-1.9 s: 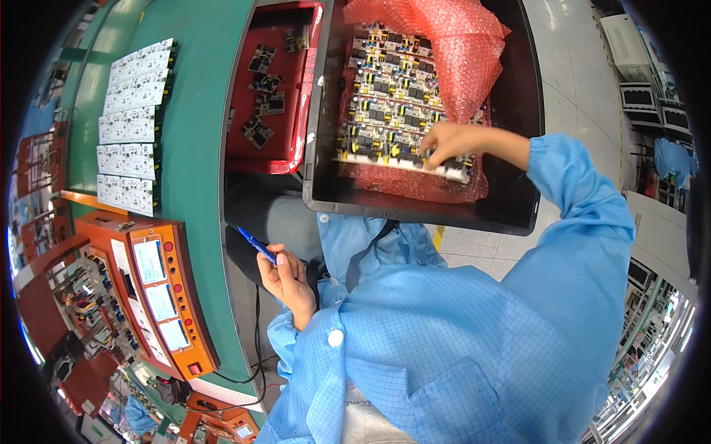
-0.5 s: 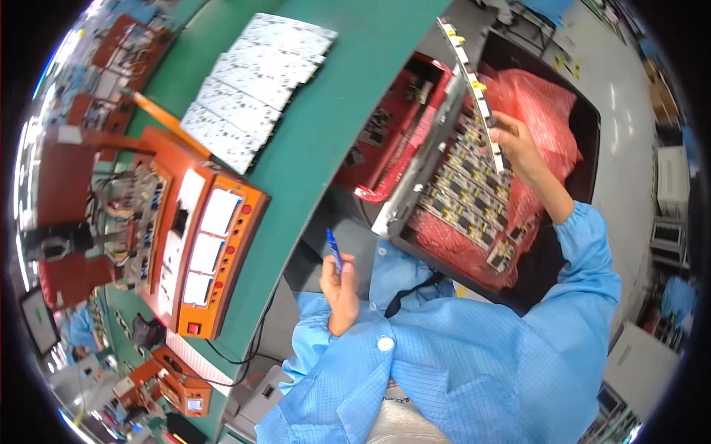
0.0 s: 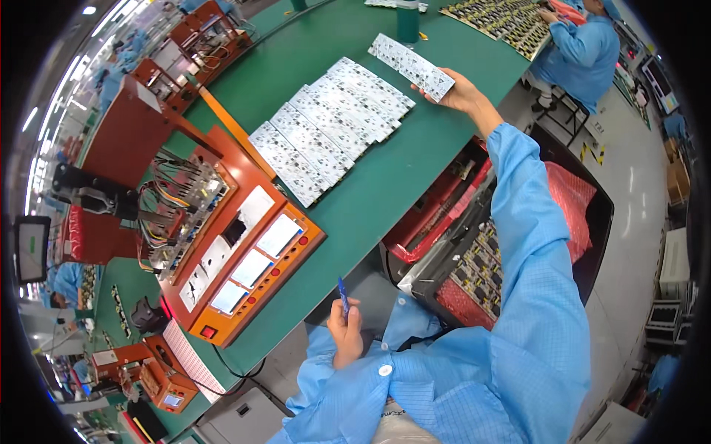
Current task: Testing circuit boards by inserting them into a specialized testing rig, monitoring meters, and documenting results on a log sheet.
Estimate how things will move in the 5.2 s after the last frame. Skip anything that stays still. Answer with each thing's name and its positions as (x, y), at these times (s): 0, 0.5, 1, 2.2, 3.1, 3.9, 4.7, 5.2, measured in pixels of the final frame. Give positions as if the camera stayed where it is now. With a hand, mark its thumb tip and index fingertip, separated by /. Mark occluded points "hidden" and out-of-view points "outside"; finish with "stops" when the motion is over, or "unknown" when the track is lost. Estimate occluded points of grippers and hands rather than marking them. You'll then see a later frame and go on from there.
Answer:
blue pen: (343, 297) (339, 292) (335, 297) (359, 298) (366, 301) (368, 313) (366, 301) (351, 301)
long white circuit board: (411, 67) (389, 71) stops
long white circuit board: (495, 282) (495, 282) (495, 282) (516, 126) (403, 65) stops
long white circuit board: (496, 264) (496, 264) (496, 264) (496, 264) hidden (488, 266) (525, 133) (431, 54)
left hand: (354, 307)/(355, 303) (350, 306)/(351, 303) (349, 306)/(350, 303) (367, 308)/(368, 306) (374, 305)/(372, 303) (378, 320)/(379, 317) (373, 309)/(372, 306) (359, 304)/(360, 302)
right hand: (436, 68)/(417, 73) (402, 77)/(408, 69) (494, 145)/(490, 138) (526, 127)/(513, 114) (424, 67)/(421, 57) (483, 280)/(489, 253) (529, 120)/(521, 110) (430, 43)/(424, 40)

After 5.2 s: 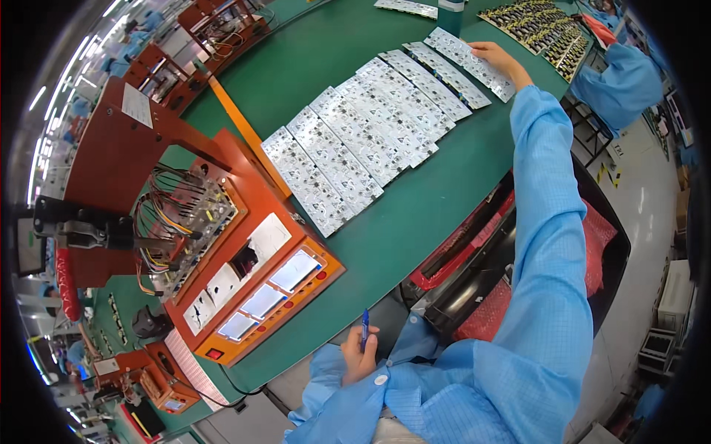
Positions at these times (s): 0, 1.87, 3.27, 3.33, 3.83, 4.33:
blue pen: (364, 330) hidden (376, 310) (391, 285) (491, 72) (535, 148)
long white circuit board: (470, 63) hidden (430, 109) (430, 109) (460, 57) (427, 102)
long white circuit board: (202, 243) (202, 243) (310, 318) (307, 321) (323, 306) (323, 306)
clear test rig press plate with wires: (187, 232) (194, 173) (157, 239) stops
left hand: (372, 334)/(374, 331) (231, 335)/(207, 319) (285, 379)/(261, 361) (283, 380)/(257, 363) (263, 395)/(230, 384) (303, 353)/(286, 333)

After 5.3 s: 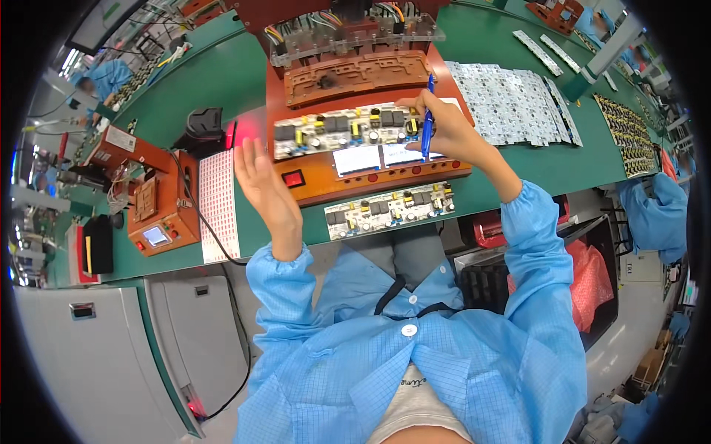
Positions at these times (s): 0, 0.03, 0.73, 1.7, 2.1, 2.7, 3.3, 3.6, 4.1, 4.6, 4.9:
blue pen: (428, 118) (427, 116) (457, 93) (449, 59) (438, 28) (360, 215) (408, 196) (402, 213) (448, 197) (495, 176) (538, 196)
long white circuit board: (347, 129) (350, 127) (362, 82) (355, 82) stops
long white circuit board: (390, 211) (390, 211) (390, 211) (390, 211) (390, 211) (390, 211) (390, 211) (390, 211) (381, 217) (380, 217) (306, 205)
clear test rig press plate with wires: (353, 41) (353, 41) (353, 41) (354, 65) (354, 73) stops
left hand: (264, 160)/(261, 128) (271, 156)/(260, 133) (295, 119)/(285, 95) (285, 231)/(259, 204) (307, 251)/(300, 238) (344, 238)/(325, 244) (343, 241)/(326, 246) (342, 241)/(323, 244) (339, 242)/(326, 209) (331, 250)/(318, 227) (276, 268)/(247, 261)
right hand: (407, 150)/(425, 117) (408, 150)/(424, 116) (434, 99)/(450, 89) unknown

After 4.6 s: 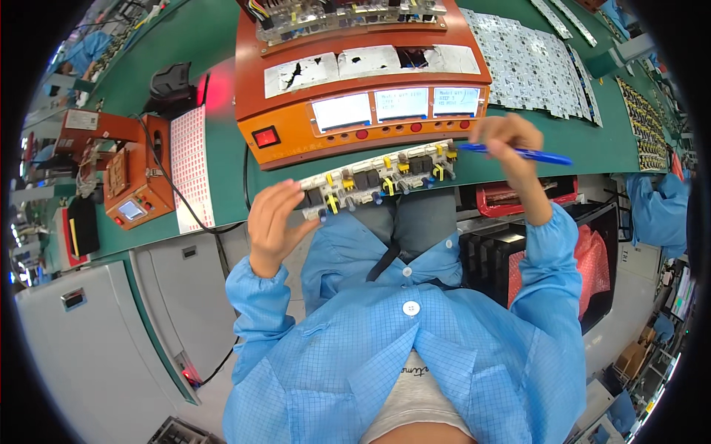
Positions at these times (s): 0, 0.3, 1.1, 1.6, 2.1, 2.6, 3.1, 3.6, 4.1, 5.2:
blue pen: (517, 153) (561, 183) (548, 210) (541, 214) (541, 217) (538, 219) (535, 216) (532, 214) (533, 220) (486, 115)
long white circuit board: (375, 179) (286, 168) (208, 115) (208, 94) (210, 68) (211, 53) (218, 48) (215, 49) (219, 22) hidden
left hand: (317, 217)/(301, 193) (254, 240)/(220, 237) (209, 157)/(215, 174) (208, 135)/(217, 159) (210, 103)/(216, 129) (207, 76)/(214, 102) (217, 75)/(216, 100) (207, 66)/(214, 76) (223, 28)/(211, 39) unknown
right hand: (491, 148)/(500, 153) (547, 164)/(553, 171) (535, 191)/(540, 197) (528, 195)/(533, 201) (527, 198)/(532, 205) (523, 200)/(529, 205) (518, 198)/(525, 204) (517, 196)/(523, 202) (516, 201)/(522, 207) (483, 103)/(478, 95)

